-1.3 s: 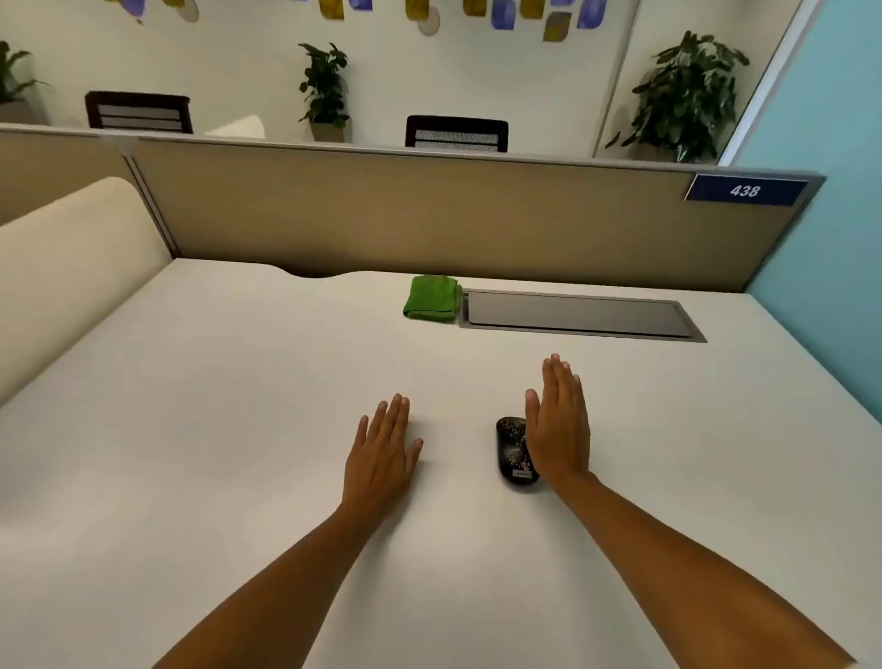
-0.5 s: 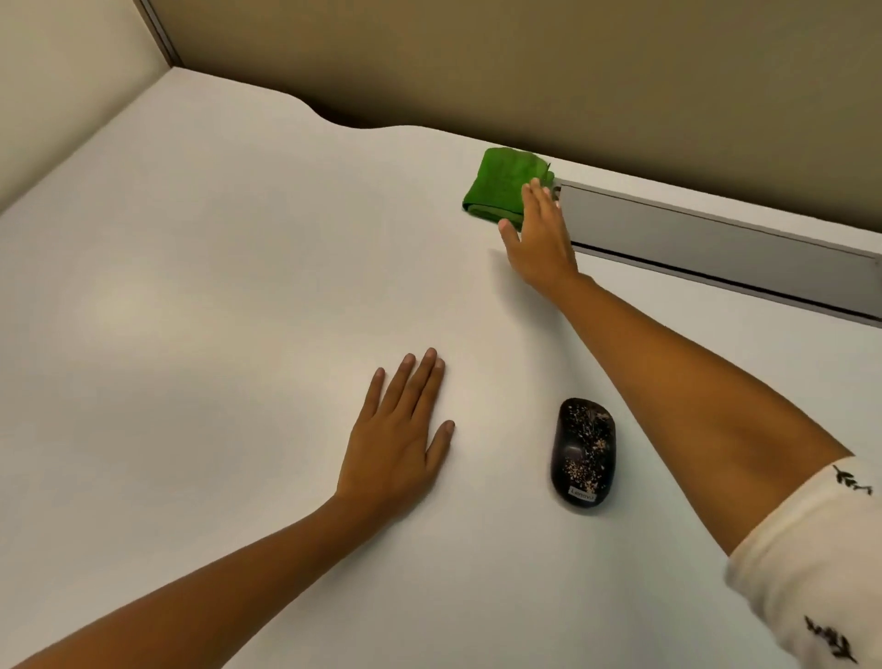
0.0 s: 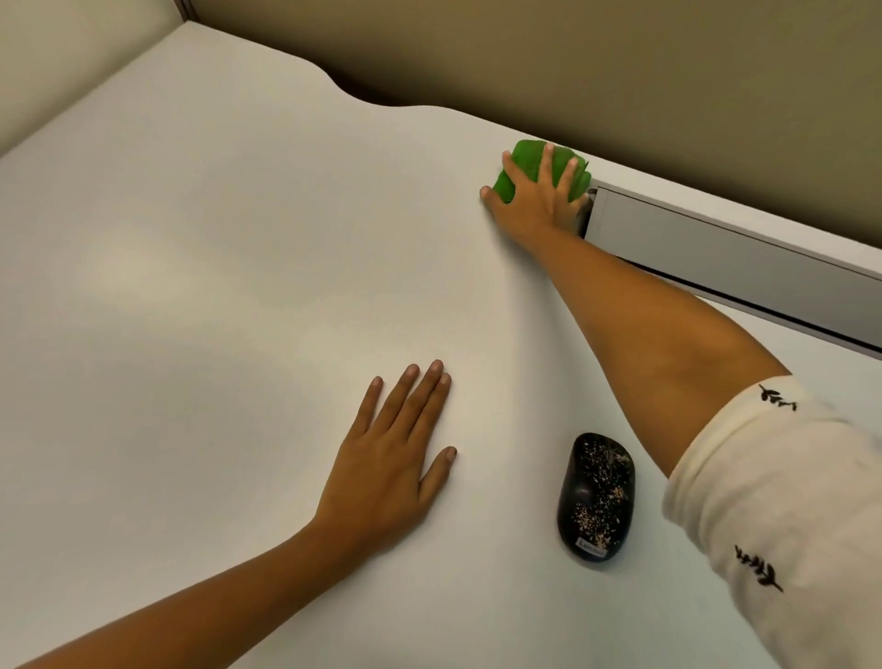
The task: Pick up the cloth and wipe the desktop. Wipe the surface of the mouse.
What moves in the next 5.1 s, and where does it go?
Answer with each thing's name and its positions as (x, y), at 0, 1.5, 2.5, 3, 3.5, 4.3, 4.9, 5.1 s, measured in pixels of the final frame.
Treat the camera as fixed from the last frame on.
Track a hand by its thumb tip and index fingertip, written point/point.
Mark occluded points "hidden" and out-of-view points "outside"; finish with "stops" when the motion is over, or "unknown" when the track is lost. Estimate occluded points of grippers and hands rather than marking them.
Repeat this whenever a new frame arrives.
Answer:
green cloth: (543, 171) (602, 521) (565, 520) (546, 566) (624, 516) (618, 509) (593, 521) (593, 529)
left hand: (446, 443)/(440, 376) (457, 476)/(448, 392) (457, 480)/(451, 399) (457, 477)/(452, 399) (518, 522)/(521, 443) (557, 581)/(571, 491) (552, 579)/(563, 493) (542, 566)/(555, 490)
right hand: (490, 192)/(508, 159) (557, 543)/(564, 479) (547, 512)/(572, 462) (536, 554)/(545, 500) (616, 488)/(644, 442) (619, 474)/(617, 439) (586, 497)/(600, 443) (573, 520)/(600, 458)

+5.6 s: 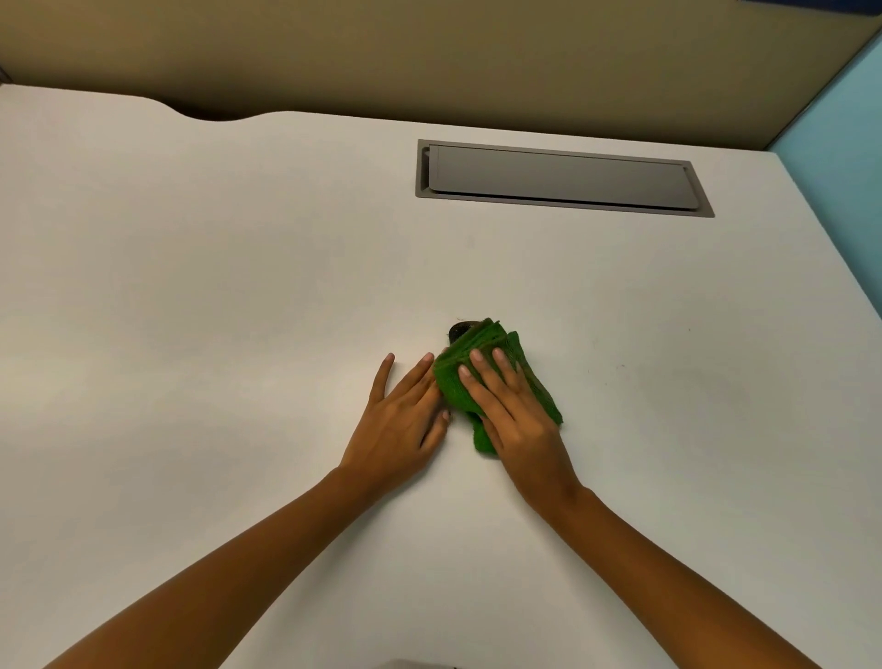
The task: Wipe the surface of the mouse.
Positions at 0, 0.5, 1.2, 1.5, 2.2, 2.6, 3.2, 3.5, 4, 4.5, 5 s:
green cloth: (493, 382) (530, 405) (506, 382) (520, 414) (491, 372) (514, 388) (561, 398) (522, 368) (523, 327) (533, 345) (546, 391)
black computer mouse: (467, 339) (467, 339) (467, 339) (467, 339) (467, 339) (467, 339) (467, 339) (486, 393) (486, 385) (486, 393) (483, 394)
left hand: (446, 407)/(453, 363) (446, 404)/(444, 349) (446, 403)/(447, 351) (448, 404)/(449, 352) (445, 405)/(446, 352) (446, 404)/(447, 351) (449, 418)/(441, 355) (490, 442)/(484, 386) stops
right hand: (480, 406)/(475, 366) (538, 416)/(537, 372) (501, 408)/(490, 368) (511, 447)/(495, 406) (477, 383)/(484, 337) (500, 409)/(502, 369) (575, 406)/(562, 374) (521, 376)/(491, 344) (513, 346)/(478, 318) (526, 361)/(492, 331) (543, 393)/(512, 367)

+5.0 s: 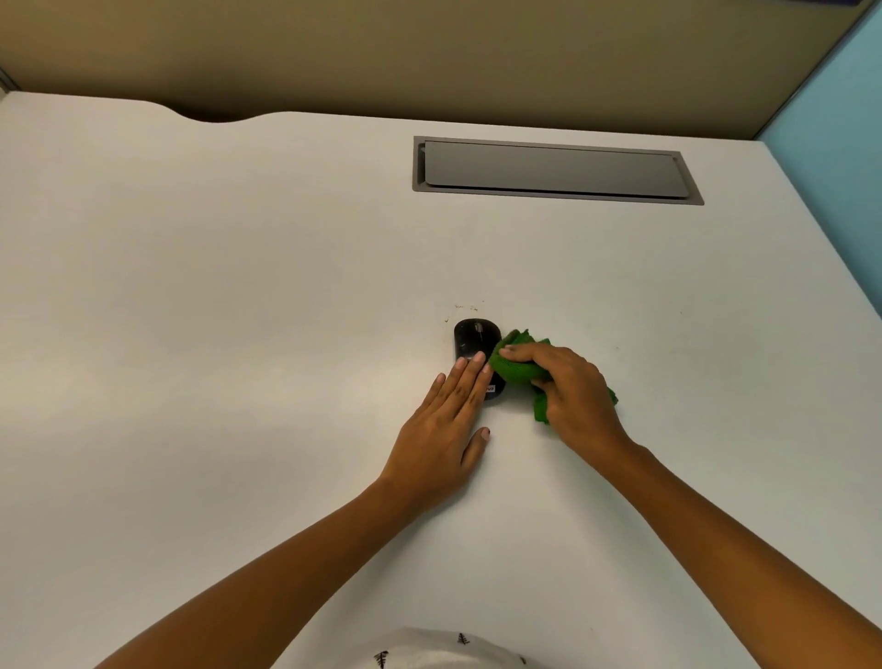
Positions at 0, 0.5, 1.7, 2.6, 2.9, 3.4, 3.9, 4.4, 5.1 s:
green cloth: (542, 371) (486, 324) (525, 300) (515, 319) (521, 314) (520, 327) (523, 328) (523, 361) (529, 358)
left hand: (485, 423)/(484, 365) (515, 428)/(509, 372) (494, 405)/(495, 351) (493, 406)/(495, 353) (492, 407)/(493, 354) (489, 409)/(491, 356) (493, 413)/(492, 358) (496, 413)/(492, 358) (501, 423)/(492, 358)
right hand: (539, 373)/(509, 349) (493, 346)/(453, 351) (526, 317)/(492, 300) (504, 327)/(487, 315) (501, 322)/(487, 311) (498, 329)/(481, 315) (494, 315)/(480, 304) (514, 348)/(512, 322) (517, 336)/(498, 319)

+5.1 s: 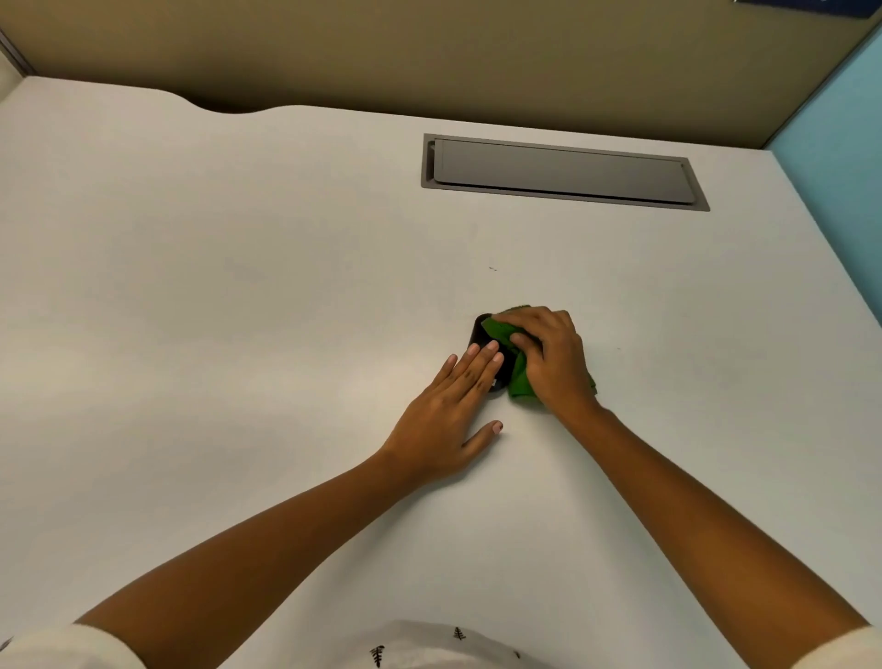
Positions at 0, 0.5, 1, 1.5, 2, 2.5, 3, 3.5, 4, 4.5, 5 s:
green cloth: (531, 355) (525, 340) (526, 330) (530, 326) (524, 327) (517, 313) (519, 309) (522, 326) (519, 338) (511, 348) (504, 370)
black computer mouse: (492, 353) (492, 351) (493, 349) (495, 349) (496, 351) (494, 351) (495, 351) (497, 359) (482, 374) (471, 386) (481, 362)
left hand: (501, 417)/(494, 353) (500, 417)/(494, 351) (501, 417)/(494, 350) (500, 415)/(494, 350) (499, 414)/(494, 351) (497, 412)/(493, 351) (496, 410)/(493, 351) (490, 404)/(490, 348) (410, 321)/(416, 293) (412, 313)/(422, 291) (440, 299)/(457, 279)
right hand: (520, 332)/(501, 315) (511, 317)/(489, 309) (510, 315)/(488, 307) (502, 317)/(481, 309) (504, 326)/(482, 318) (492, 321)/(470, 311) (486, 315)/(467, 302) (492, 332)/(475, 303) (469, 385)/(472, 316) (465, 389)/(456, 345) (476, 395)/(443, 394)

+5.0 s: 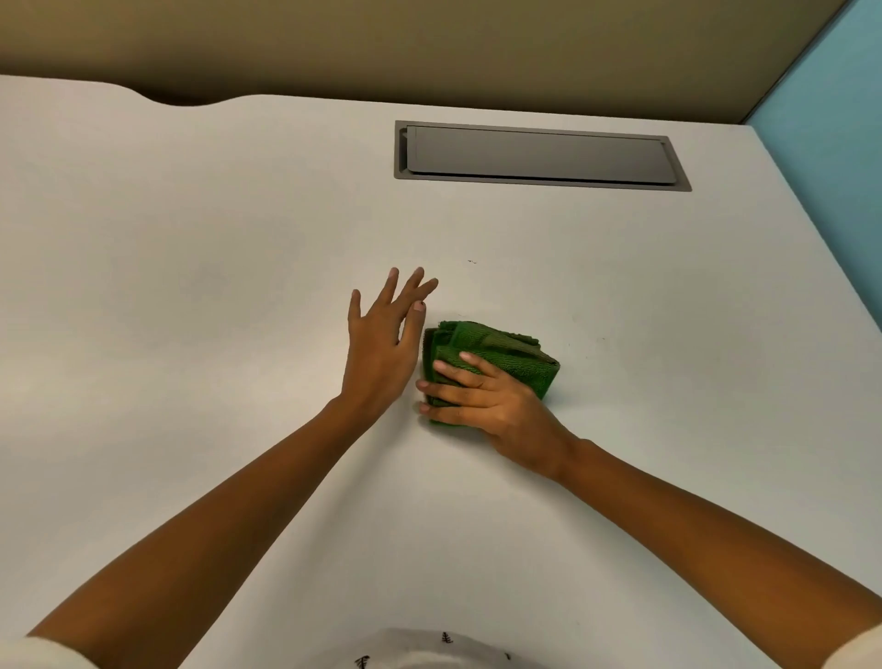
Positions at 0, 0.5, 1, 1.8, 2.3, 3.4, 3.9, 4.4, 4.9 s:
green cloth: (487, 370) (494, 395) (592, 302) (530, 311) (538, 339) (538, 244) (473, 290) (510, 249) (550, 312)
black computer mouse: (462, 362) (471, 339) (495, 326) (494, 325) (494, 325) (486, 320) (490, 319) stops
left hand: (415, 300)/(434, 277) (428, 322)/(442, 294) (486, 323)/(461, 282) (512, 350)/(482, 290) (506, 353)/(480, 290) (539, 389)/(514, 328) unknown
right hand: (458, 397)/(424, 398) (486, 413)/(451, 393) (600, 265)/(609, 239) (525, 260)/(527, 258) (540, 288)/(542, 302) (486, 265)/(466, 260) (456, 331)/(435, 333) (467, 282)/(458, 282) (513, 262)/(521, 268)

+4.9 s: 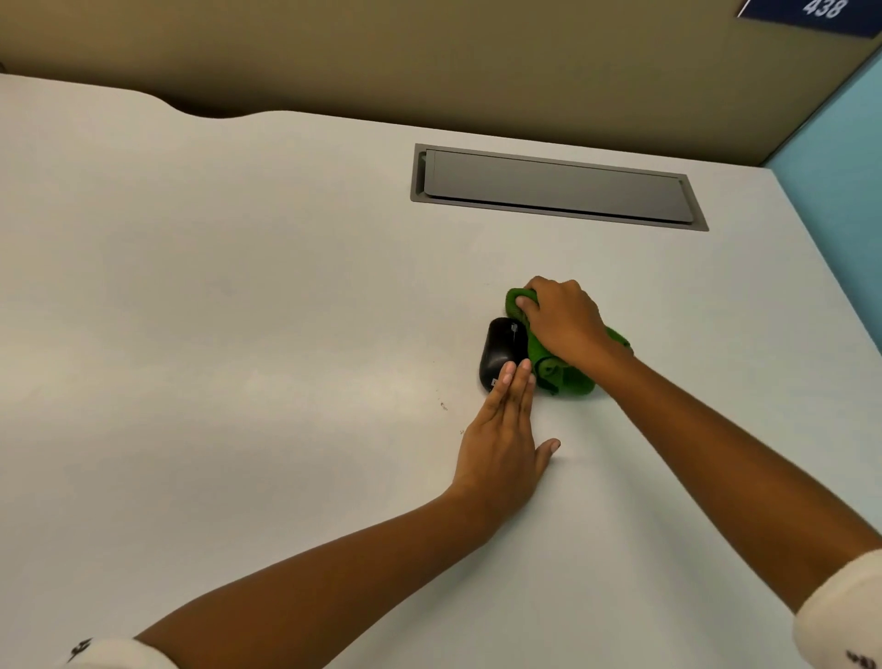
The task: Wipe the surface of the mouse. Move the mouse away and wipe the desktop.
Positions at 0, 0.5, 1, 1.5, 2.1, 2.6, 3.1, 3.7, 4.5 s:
green cloth: (560, 348) (587, 407) (536, 407) (574, 430) (583, 396) (553, 311) (444, 364) (541, 500) outside
black computer mouse: (503, 353) (508, 354) (508, 349) (505, 361) (509, 353) (457, 307) (399, 292) (433, 370) (460, 405)
left hand: (561, 430)/(529, 361) (514, 380)/(515, 331) (509, 339)/(523, 326) (509, 337)/(523, 321) (533, 378)/(504, 321) (470, 326)/(437, 281) (420, 308)/(380, 275) (449, 399)/(416, 352) (468, 412)/(425, 360)
right hand: (525, 294)/(533, 300) (571, 348)/(577, 345) (479, 397)/(476, 387) (515, 417)/(522, 399) (568, 392)/(592, 358) (533, 298)/(538, 270) (428, 370)/(405, 352) (534, 515)/(503, 490) outside

